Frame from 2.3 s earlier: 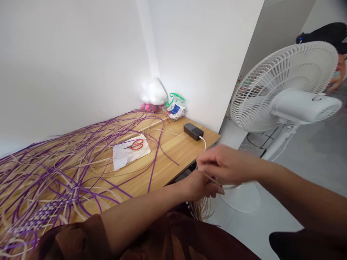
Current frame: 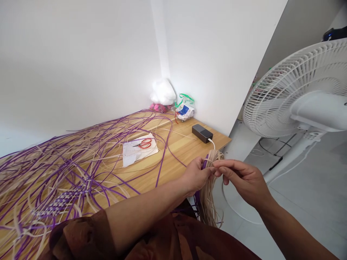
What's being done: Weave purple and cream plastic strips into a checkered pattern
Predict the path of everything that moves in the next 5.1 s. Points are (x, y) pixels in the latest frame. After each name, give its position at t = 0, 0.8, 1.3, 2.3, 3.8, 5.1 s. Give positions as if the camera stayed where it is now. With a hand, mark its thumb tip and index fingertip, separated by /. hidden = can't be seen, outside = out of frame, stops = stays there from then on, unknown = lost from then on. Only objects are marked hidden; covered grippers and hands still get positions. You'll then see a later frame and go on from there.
bundle of cream and purple strips: (209, 188) (209, 188) (209, 190) (210, 192) (210, 197) (216, 194)
left hand: (217, 167)/(212, 165) (213, 171)/(210, 162) (213, 170)/(210, 164) (214, 176)/(213, 165) (215, 177)/(216, 175) (219, 176)/(217, 179)
right hand: (220, 168)/(215, 166) (213, 170)/(217, 164) (214, 169)/(216, 162) (213, 164)/(212, 158) (211, 171)/(209, 162) (217, 156)/(218, 163)

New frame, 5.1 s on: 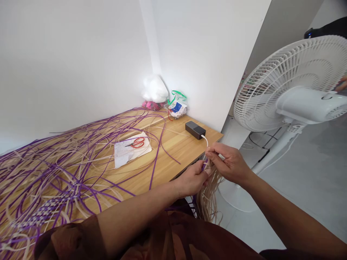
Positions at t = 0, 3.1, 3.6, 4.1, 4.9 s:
bundle of cream and purple strips: (208, 189) (320, 140) hidden hidden hidden
purple and cream checkered weaving: (46, 212) (46, 212) (46, 212) (14, 225) (35, 213)
left hand: (211, 171)/(210, 174) (158, 178)/(159, 176) (148, 176)/(152, 172) (20, 217)/(39, 214) (61, 200)/(72, 191)
right hand: (209, 152)/(210, 158) outside unknown

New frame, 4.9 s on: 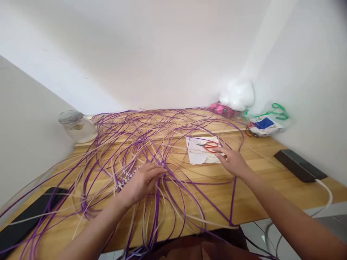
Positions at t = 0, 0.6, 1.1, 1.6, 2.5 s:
red-handled scissors: (210, 147) (214, 149) (216, 148) (217, 150) (258, 142)
handwritten paper sheets: (203, 150) (202, 151) (205, 154) (205, 156) (206, 157)
left hand: (160, 175)/(167, 171) (192, 147)/(192, 147) (194, 147)/(195, 148) (197, 150)/(195, 144) (200, 152)/(202, 154)
right hand: (217, 154)/(211, 150) (218, 149)/(214, 143) (221, 148)/(218, 141) (217, 146)/(217, 141) (257, 137)/(258, 138)

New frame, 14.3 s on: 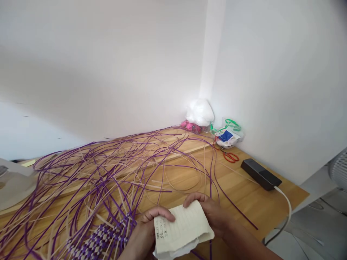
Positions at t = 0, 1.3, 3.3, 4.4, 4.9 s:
handwritten paper sheets: (182, 230) (205, 146) (220, 142) stops
purple and cream checkered weaving: (100, 240) (100, 240) (100, 240) (100, 240) (113, 243)
plastic bag with blue label and green ribbon: (228, 135) (221, 127) (214, 131) stops
left hand: (170, 216)/(170, 217) (203, 149)/(203, 145) unknown

